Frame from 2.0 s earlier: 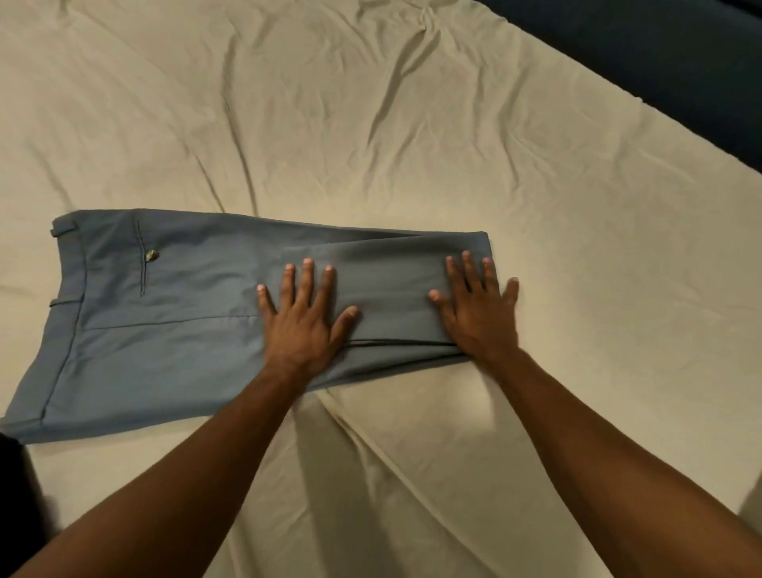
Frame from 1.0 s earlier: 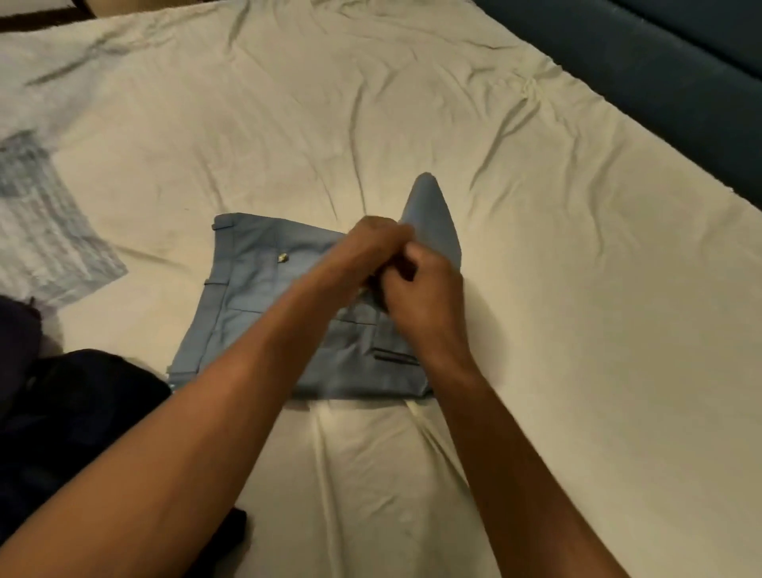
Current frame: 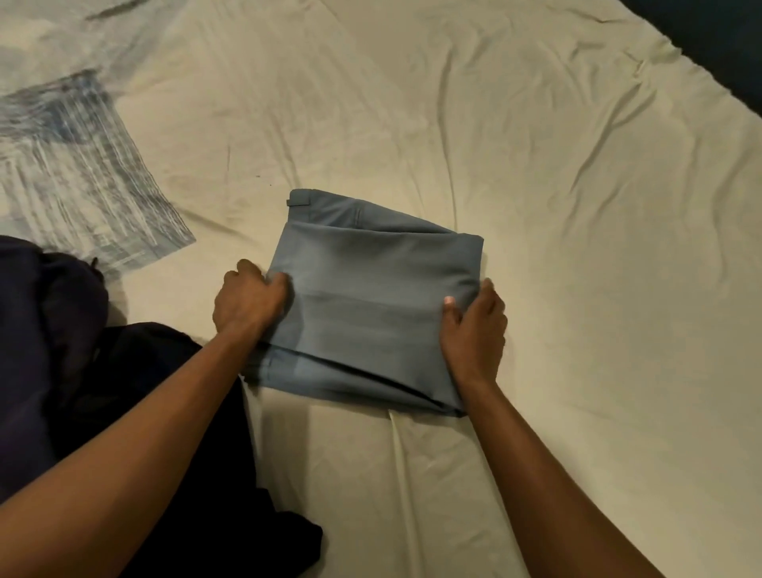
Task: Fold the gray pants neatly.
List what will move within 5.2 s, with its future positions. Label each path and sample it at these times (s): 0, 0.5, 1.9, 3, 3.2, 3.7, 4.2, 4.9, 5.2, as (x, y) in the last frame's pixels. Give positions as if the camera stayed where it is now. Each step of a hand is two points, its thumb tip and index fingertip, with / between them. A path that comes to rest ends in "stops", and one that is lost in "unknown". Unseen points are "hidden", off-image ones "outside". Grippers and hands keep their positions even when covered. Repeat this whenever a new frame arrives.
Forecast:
gray pants: (369, 310) (374, 324) outside (722, 543) (723, 539) (746, 558) (746, 559) (728, 542) (728, 542)
left hand: (280, 272)/(256, 277) (293, 277)/(290, 304) (697, 297)/(656, 304) (686, 444)/(645, 427) (662, 413)/(632, 413) (720, 446)/(698, 424) (734, 480)/(726, 436) outside (676, 528)/(663, 453)
right hand: (450, 297)/(485, 280) (459, 314)/(466, 321) outside outside outside outside outside outside (695, 570)/(731, 523)

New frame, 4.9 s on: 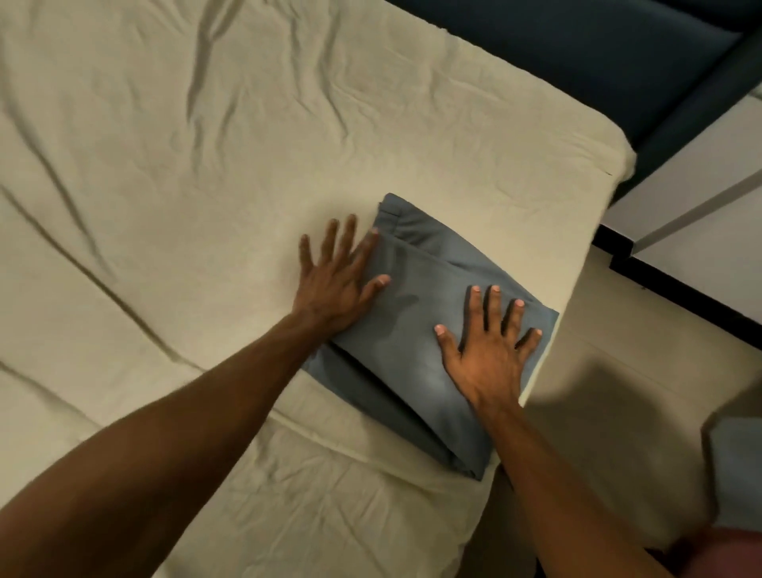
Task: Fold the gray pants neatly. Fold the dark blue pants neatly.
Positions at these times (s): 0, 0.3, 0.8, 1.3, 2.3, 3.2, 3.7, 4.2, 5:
left hand: (386, 277)/(373, 230) (311, 360)/(297, 309) outside outside unknown
right hand: (440, 326)/(475, 291) (333, 379)/(361, 325) outside outside outside outside outside outside unknown

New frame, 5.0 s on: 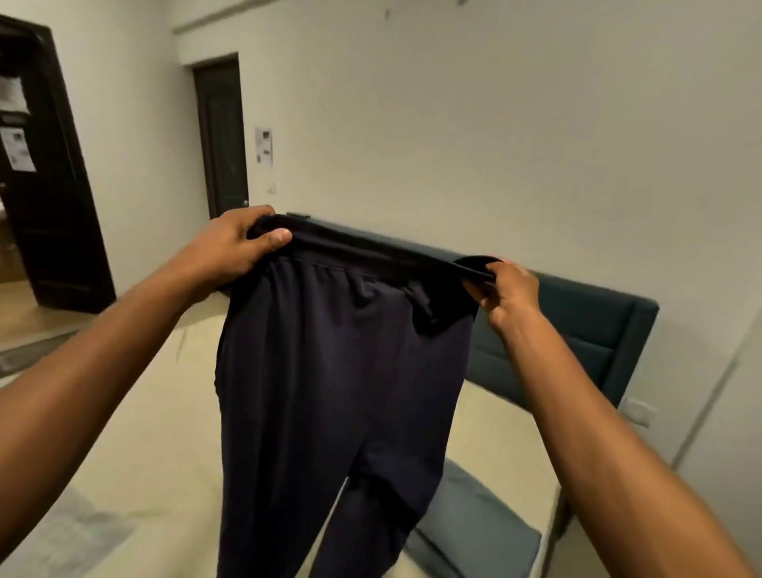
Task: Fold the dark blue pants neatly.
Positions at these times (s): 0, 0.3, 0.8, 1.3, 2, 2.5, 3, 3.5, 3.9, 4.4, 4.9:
dark blue sweatpants: (339, 399) (388, 306) (502, 253) (538, 280) (530, 317) (513, 345) (538, 331) (539, 285) (541, 284) (511, 290) (519, 313)
left hand: (291, 228)/(287, 240) (314, 94)/(312, 108) (400, 37)/(397, 52) (410, 64)/(409, 74) (449, 99)/(412, 104) (389, 185)/(407, 204) (403, 163)/(399, 169) (399, 30)/(396, 25) outside (401, 48)/(384, 54) (466, 81)/(471, 94)
right hand: (483, 270)/(480, 257) (551, 164)/(549, 138) (709, 29)/(701, 51) (733, 64)/(705, 76) (673, 170)/(685, 170) (683, 141)/(693, 174) (751, 59)/(728, 105) outside outside outside (616, 57)/(640, 95)

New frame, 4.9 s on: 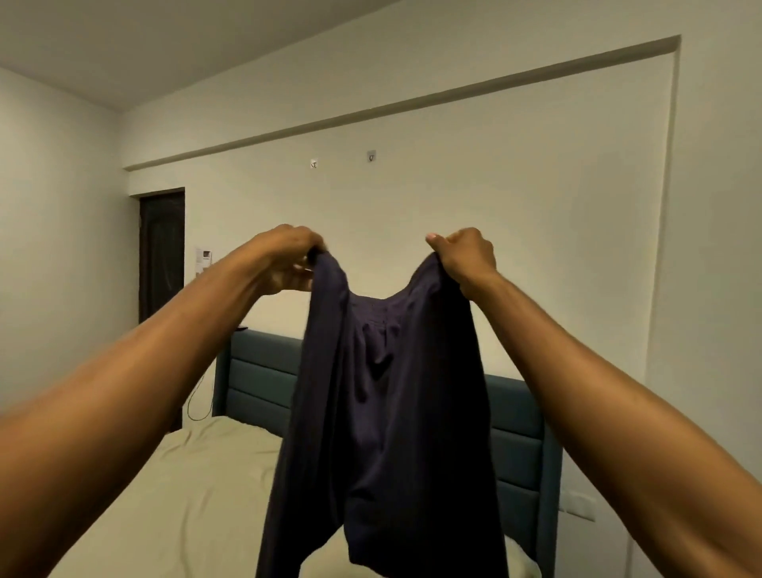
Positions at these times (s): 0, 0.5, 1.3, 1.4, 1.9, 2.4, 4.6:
dark blue sweatpants: (387, 435) (357, 443) (368, 431) (376, 426) (383, 427) (361, 416) (328, 369)
left hand: (321, 251)/(327, 259) (360, 247)/(366, 251) (384, 252)/(359, 249) (400, 241)/(374, 236) (395, 246)/(381, 241) (291, 240)/(295, 239) (215, 162)/(284, 200)
right hand: (430, 232)/(448, 258) (358, 239)/(364, 253) (374, 236)/(378, 226) (373, 225)/(383, 224) (396, 232)/(386, 233) (450, 240)/(434, 232) (379, 147)/(393, 169)

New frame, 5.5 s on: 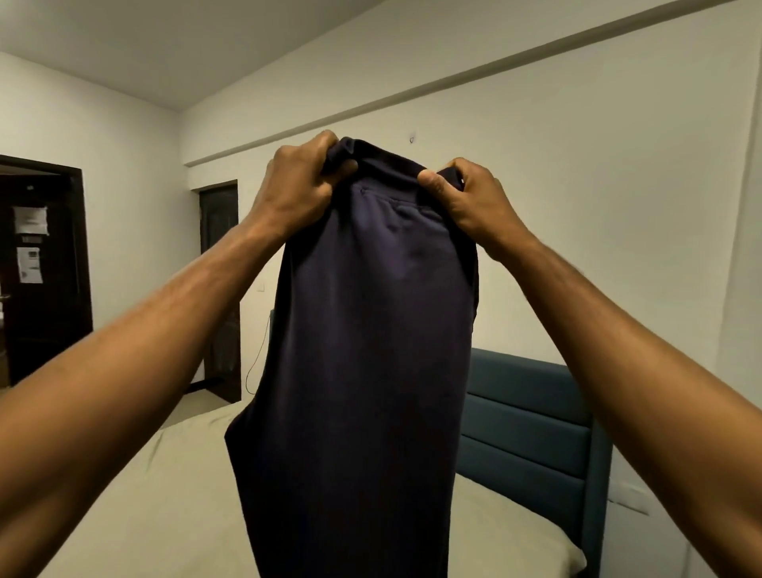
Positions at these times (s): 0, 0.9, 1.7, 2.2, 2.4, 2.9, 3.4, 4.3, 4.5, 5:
dark blue sweatpants: (357, 387) (264, 417) (278, 360) (272, 415) (273, 562) outside outside outside outside outside
left hand: (351, 158)/(332, 164) (238, 260)/(263, 252) (245, 240)/(255, 232) (240, 402)/(244, 397) outside outside outside outside outside outside
right hand: (417, 168)/(441, 192) (332, 250)/(331, 255) (307, 241)/(320, 242) (298, 396)/(312, 391) outside outside outside outside outside outside

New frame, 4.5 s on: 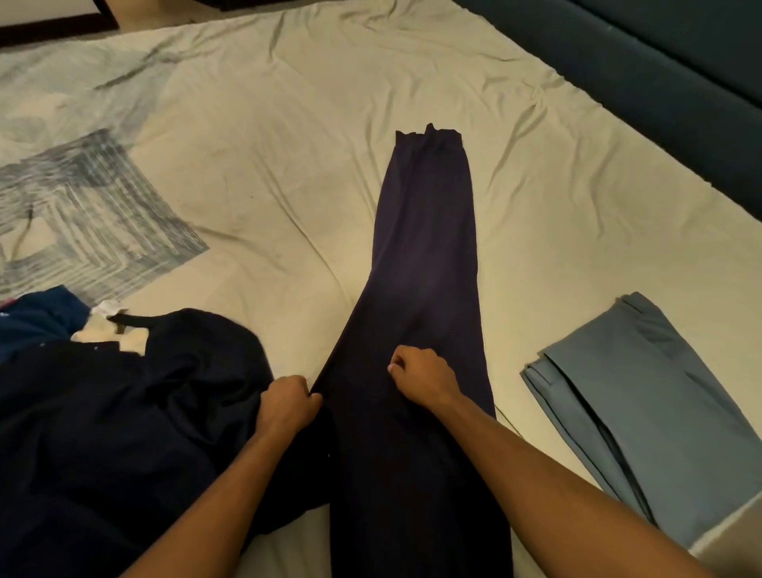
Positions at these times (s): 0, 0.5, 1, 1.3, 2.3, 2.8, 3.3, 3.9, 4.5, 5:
dark blue sweatpants: (411, 340) (421, 315) (423, 286) (427, 268) (409, 253) (409, 243) (407, 233) (404, 241) (409, 255) (411, 285)
left hand: (311, 394)/(303, 403) (354, 281)/(358, 284) (389, 228)/(388, 232) (401, 206)/(397, 211) (428, 163)/(417, 173) (402, 152)/(401, 158) (409, 123)/(406, 124) (402, 128)/(397, 126) (393, 166)/(385, 170) (378, 226)/(372, 237)
right hand: (389, 360)/(394, 367) (379, 281)/(386, 289) (374, 263)/(377, 269) (375, 266)/(379, 273) (423, 221)/(428, 212) (422, 218)/(438, 201) (420, 216)/(437, 195) (418, 216)/(435, 197) (416, 216)/(433, 192) (432, 234)/(445, 212)

